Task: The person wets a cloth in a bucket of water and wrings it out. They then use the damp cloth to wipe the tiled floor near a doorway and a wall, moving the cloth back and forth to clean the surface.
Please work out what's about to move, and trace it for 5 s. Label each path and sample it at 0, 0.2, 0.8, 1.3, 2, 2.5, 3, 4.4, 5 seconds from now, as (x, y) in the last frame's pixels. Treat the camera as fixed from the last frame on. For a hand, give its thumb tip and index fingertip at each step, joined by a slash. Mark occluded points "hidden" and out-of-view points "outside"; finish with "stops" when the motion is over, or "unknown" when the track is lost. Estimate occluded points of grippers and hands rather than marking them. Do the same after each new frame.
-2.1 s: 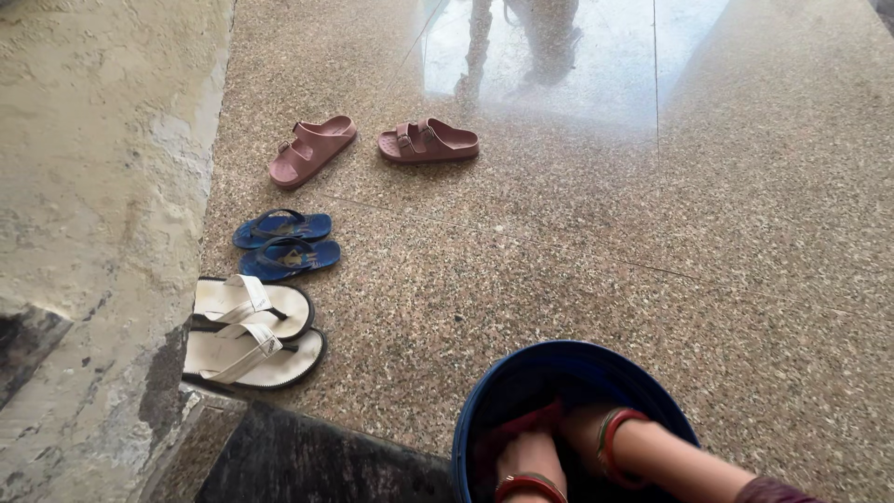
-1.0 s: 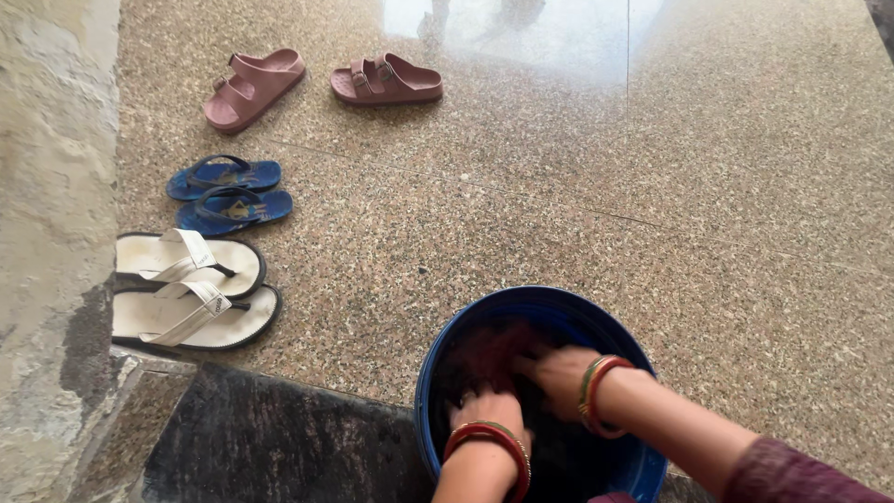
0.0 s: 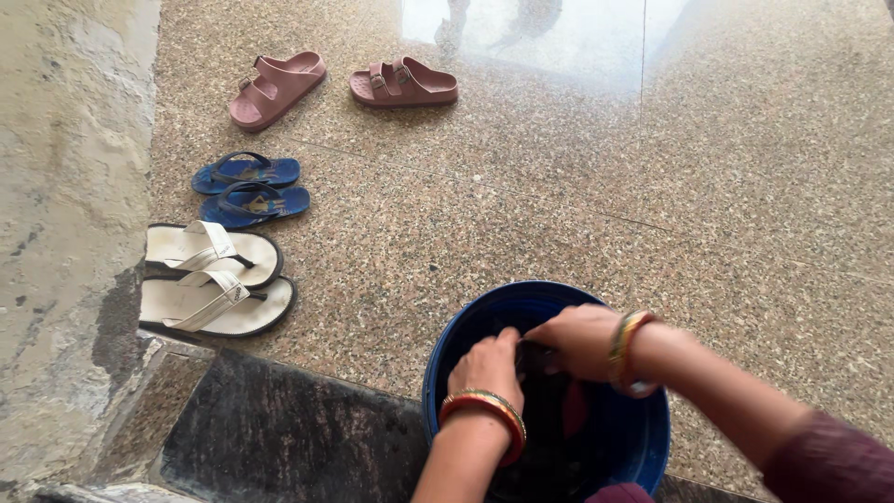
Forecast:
pink and grey cloth with black trim: (542, 384) (564, 338) (548, 372) (536, 404) (532, 344) (535, 376) (522, 385) (526, 388) (545, 338)
left hand: (506, 366)/(511, 350) (537, 337)/(541, 317) (518, 358)/(514, 351) (509, 458)/(505, 453) (517, 370)/(510, 335) (516, 397)/(511, 364) (497, 371)/(491, 357) (499, 381)/(494, 371) (524, 336)/(512, 319)
right hand: (548, 371)/(528, 350) (594, 339)/(563, 328) (564, 357)/(549, 349) (572, 447)/(557, 424) (521, 351)/(521, 334) (536, 382)/(542, 374) (516, 425)/(511, 365) (557, 411)/(505, 356) (548, 349)/(531, 330)

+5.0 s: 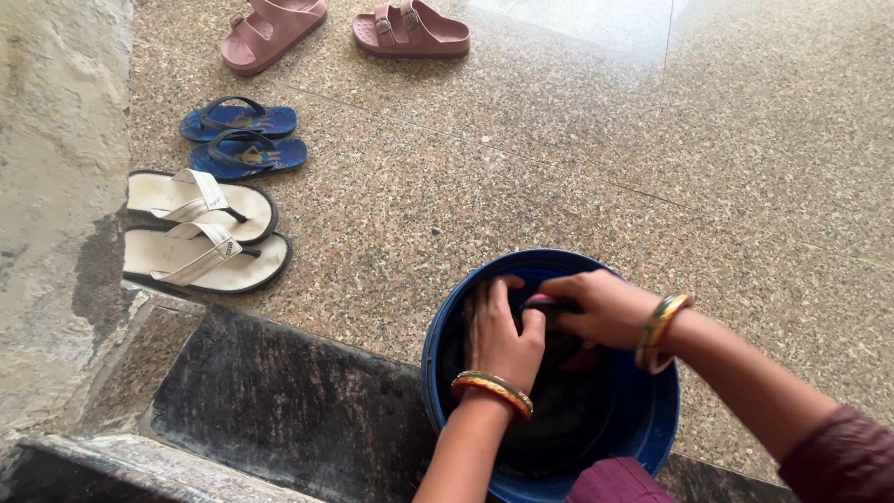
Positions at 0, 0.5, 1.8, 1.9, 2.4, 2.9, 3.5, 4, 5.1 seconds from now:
pink and grey cloth with black trim: (550, 310) (588, 290) (542, 336) (549, 338) (534, 333) (530, 337) (592, 354) (528, 342) (555, 340)
left hand: (530, 308)/(518, 289) (604, 360)/(573, 283) (539, 349)/(537, 321) (543, 347)/(547, 325) (526, 293)/(498, 303) (536, 319)/(519, 308) (615, 345)/(588, 321) (524, 292)/(518, 321) (558, 363)/(566, 350)
right hand: (554, 322)/(535, 302) (609, 247)/(572, 242) (535, 302)/(508, 333) (548, 294)/(520, 325) (537, 288)/(517, 316) (548, 304)/(524, 318) (555, 283)/(551, 321) (539, 295)/(538, 312) (504, 387)/(544, 380)

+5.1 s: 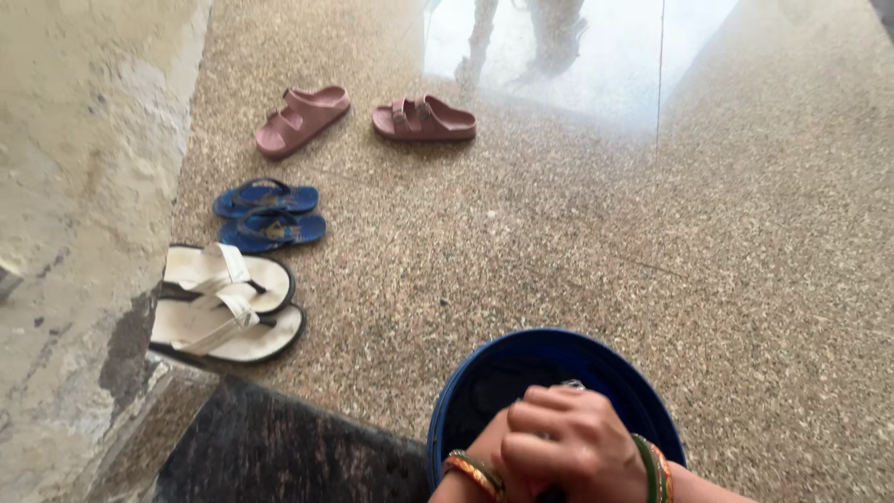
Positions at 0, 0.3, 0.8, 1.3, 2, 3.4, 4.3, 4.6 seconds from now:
pink and grey cloth with black trim: (559, 419) (550, 383) (526, 290) (533, 344) hidden (172, 481) hidden hidden
left hand: (564, 441)/(573, 427) (546, 412)/(555, 392) (566, 302)/(504, 263) (473, 287)/(486, 302) (608, 370)/(646, 384) (110, 495)/(114, 475) unknown
right hand: (506, 470)/(545, 464) (515, 441)/(552, 432) (557, 221)/(486, 242) (498, 303)/(529, 322) outside (149, 368)/(199, 367) unknown

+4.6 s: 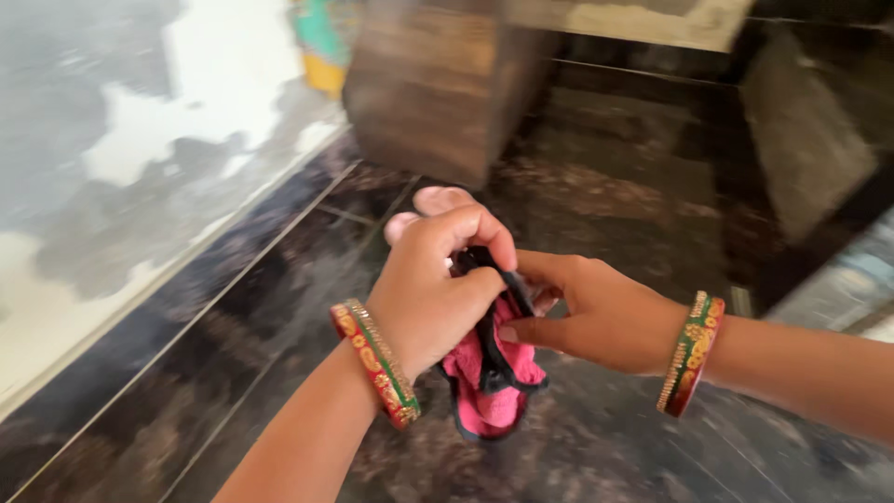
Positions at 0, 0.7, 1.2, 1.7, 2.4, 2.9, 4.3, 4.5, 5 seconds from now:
pink and grey cloth with black trim: (492, 356) (252, 379) (175, 352) (255, 405) (290, 371) (287, 336) outside outside hidden
left hand: (490, 274)/(496, 264) (133, 255)/(140, 276) outside outside (288, 417)/(271, 365) (272, 361)/(252, 326) outside outside unknown
right hand: (500, 337)/(482, 275) (326, 346)/(307, 292) (333, 238)/(332, 224) (393, 382)/(396, 365) (340, 337)/(354, 321) (294, 312)/(307, 270) outside outside unknown

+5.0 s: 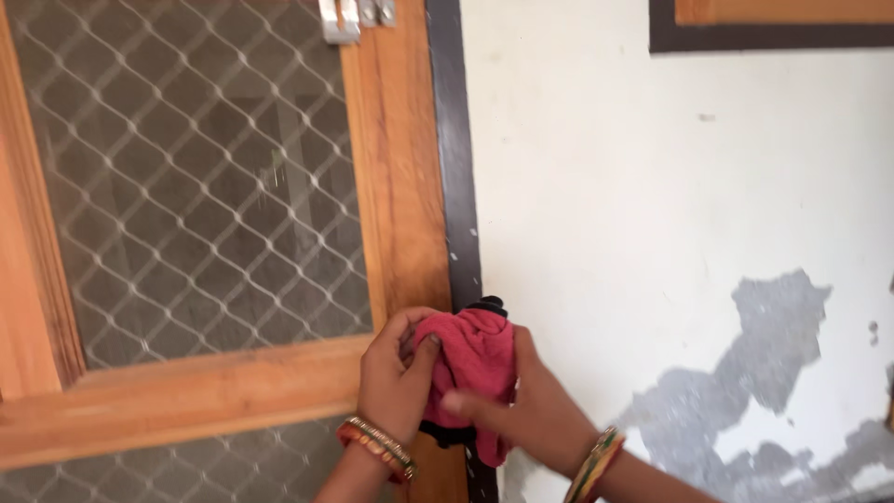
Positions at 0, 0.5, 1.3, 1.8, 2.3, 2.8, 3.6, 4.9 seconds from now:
pink and grey cloth with black trim: (471, 370) (416, 297) (390, 183) (412, 138) (414, 70) (397, 71) (396, 113) (391, 126)
wooden door with mesh panels: (217, 251) (217, 251) (217, 251) (217, 251) (217, 251) (223, 71) (189, 78) (222, 102)
left hand: (433, 335)/(441, 317) (389, 279)/(396, 259) (355, 183)/(358, 154) (373, 163)/(365, 138) outside outside outside outside/(354, 5)
right hand: (454, 400)/(478, 327) (414, 315)/(438, 256) (401, 200)/(416, 108) (410, 141)/(414, 69) (398, 29)/outside (402, 36)/outside (354, 17)/(365, 17) (357, 27)/(364, 24)

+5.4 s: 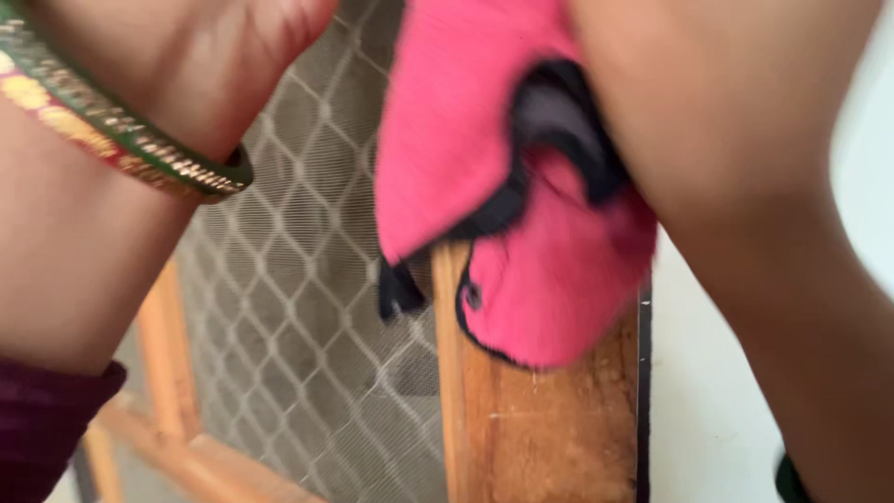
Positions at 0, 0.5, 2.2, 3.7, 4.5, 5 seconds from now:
pink and grey cloth with black trim: (514, 182) (739, 340) outside hidden hidden hidden
wooden door with mesh panels: (292, 201) (348, 264) outside outside outside outside
right hand: (643, 14)/(632, 2) (723, 102)/(730, 89) (678, 458)/(648, 447) unknown

